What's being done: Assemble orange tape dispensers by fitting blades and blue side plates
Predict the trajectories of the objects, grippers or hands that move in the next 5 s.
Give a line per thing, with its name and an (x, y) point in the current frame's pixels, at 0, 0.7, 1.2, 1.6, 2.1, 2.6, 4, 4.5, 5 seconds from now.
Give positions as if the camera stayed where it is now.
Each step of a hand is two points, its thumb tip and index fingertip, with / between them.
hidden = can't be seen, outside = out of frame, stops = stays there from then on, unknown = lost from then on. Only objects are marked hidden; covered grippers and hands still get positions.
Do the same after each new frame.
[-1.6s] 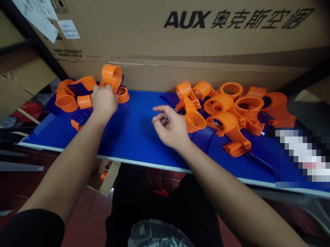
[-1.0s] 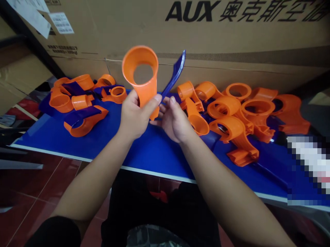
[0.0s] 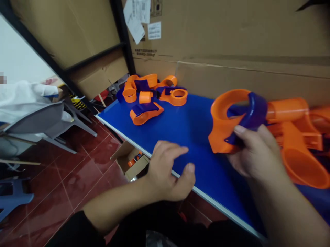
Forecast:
orange tape dispenser body: (227, 121) (255, 104) (242, 126) (245, 128) (242, 129) (242, 129) (260, 88) (260, 93) (241, 97)
curved blue dispenser cover: (252, 115) (281, 107) (275, 98) (264, 102) (261, 103) (262, 102) (234, 93) (238, 91) (221, 98)
left hand: (192, 168)/(190, 149) (253, 130)/(252, 118) (243, 110)/(235, 110) (235, 115)/(228, 119) (239, 114)/(227, 119) (236, 114)/(229, 118) (241, 116)/(228, 86) (249, 122)/(249, 95) (245, 124)/(239, 123)
right hand: (230, 127)/(239, 123) (285, 109)/(268, 106) (256, 121)/(268, 97) (229, 124)/(258, 100) (231, 125)/(259, 100) (235, 122)/(259, 100) (235, 126)/(243, 111) (236, 124)/(243, 111) (235, 127)/(232, 121)

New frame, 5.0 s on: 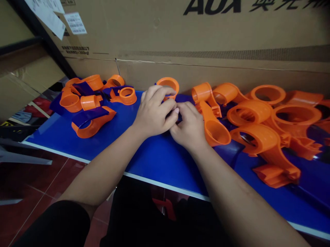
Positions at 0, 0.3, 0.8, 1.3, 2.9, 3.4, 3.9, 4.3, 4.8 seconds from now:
orange tape dispenser body: (168, 87) (163, 87) (166, 90) (177, 94) (162, 94) (163, 93) (166, 96) (173, 95) (181, 88)
curved blue dispenser cover: (154, 91) (149, 95) (139, 103) (142, 104) (150, 109) stops
left hand: (177, 110)/(173, 110) (176, 112)/(171, 112) (177, 109)/(169, 110) (156, 115)/(153, 109) unknown
right hand: (173, 114)/(169, 110) (169, 117)/(170, 117) (168, 117)/(170, 115) (172, 111)/(178, 107) (160, 115)/(165, 110) (160, 114)/(165, 111) (164, 112)/(170, 110) (175, 103)/(178, 104) (176, 104)/(178, 104)

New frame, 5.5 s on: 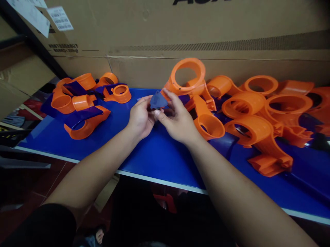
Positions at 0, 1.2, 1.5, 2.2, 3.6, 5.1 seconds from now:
orange tape dispenser body: (185, 79) (185, 81) (183, 85) (194, 79) (191, 79) (195, 77)
small blue side plate: (158, 101) (158, 109) (153, 110) hidden hidden hidden
small black roller piece: hidden hidden hidden (168, 110) (167, 112) (156, 118)
left hand: (155, 98)/(156, 97) (167, 113)/(160, 105) (164, 114)/(149, 111) (147, 111)/(139, 116) (165, 112)/(169, 98) (159, 122)/(151, 120)
right hand: (155, 114)/(161, 90) (160, 116)/(155, 101) (158, 119)/(151, 107) (159, 113)/(163, 94) (162, 114)/(164, 94) (165, 109)/(169, 96)

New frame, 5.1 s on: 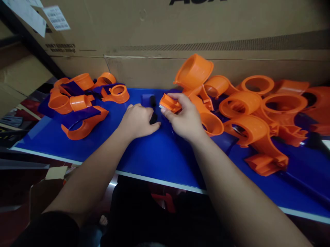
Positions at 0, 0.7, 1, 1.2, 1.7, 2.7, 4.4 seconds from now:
orange tape dispenser body: (192, 77) (188, 76) (189, 78) (188, 80) (189, 80) (188, 84) hidden
small black roller piece: (154, 118) hidden hidden hidden hidden (145, 118) (145, 118)
metal blade strip: hidden (163, 111) (160, 112) (159, 113) (161, 112) (150, 106) (147, 107)
left hand: (157, 122)/(149, 120) (157, 108)/(157, 105) (153, 106)/(154, 103) (152, 107)/(153, 104) (154, 107)/(155, 106) (142, 98)/(142, 96) (146, 103)/(146, 102)
right hand: (163, 109)/(166, 96) (163, 114)/(162, 94) (160, 114)/(162, 94) (160, 115)/(161, 95) (163, 116)/(163, 97) (164, 116)/(165, 104) unknown

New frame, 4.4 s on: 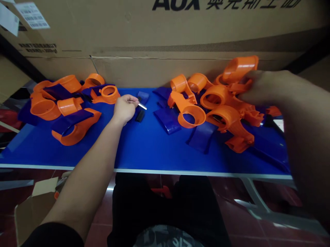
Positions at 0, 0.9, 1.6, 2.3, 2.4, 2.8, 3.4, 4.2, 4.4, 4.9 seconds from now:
orange tape dispenser body with blue side plate: (107, 95) (107, 95) (107, 95) (110, 95) (110, 93) (115, 77) (139, 69) (149, 71) (151, 70) (148, 72)
curved blue dispenser cover: (92, 91) (92, 91) (92, 91) (94, 92) (94, 90) (97, 72) (153, 53) (163, 68) (166, 66) (161, 67)
left hand: (138, 102)/(138, 101) (141, 98)/(137, 96) (140, 99)/(132, 93) (118, 100)/(113, 94) (118, 99)/(114, 93) (124, 88)/(118, 84) (126, 69)/(134, 79) (140, 83)/(139, 84) (155, 94)/(149, 89) (158, 98)/(154, 92)

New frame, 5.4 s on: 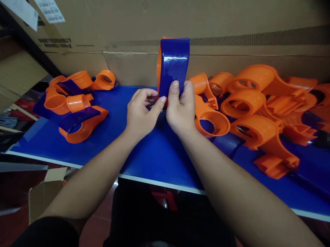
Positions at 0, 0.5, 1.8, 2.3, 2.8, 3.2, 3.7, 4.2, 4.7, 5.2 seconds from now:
orange tape dispenser body with blue side plate: (160, 70) (152, 69) (151, 76) (175, 70) (174, 67) (176, 68) (173, 78) (165, 75) (158, 69) (157, 71)
curved blue dispenser cover: (174, 65) (165, 67) (177, 54) (135, 86) (137, 99) (143, 98) hidden hidden hidden hidden
left hand: (164, 97)/(158, 95) (160, 96)/(152, 101) (160, 90)/(150, 91) (128, 89)/(132, 91) (131, 101)/(132, 100) (139, 89)/(135, 88) (163, 101)/(163, 94) (161, 92)/(156, 76) (148, 93)/(152, 90) (156, 92)/(154, 87)
right hand: (175, 80)/(174, 91) (161, 91)/(163, 84) (149, 98)/(157, 93) (165, 85)/(170, 86) (162, 86)/(169, 88) (164, 85)/(169, 87) (174, 80)/(171, 88) (152, 97)/(163, 85) (147, 102)/(158, 87) (156, 102)/(159, 94)

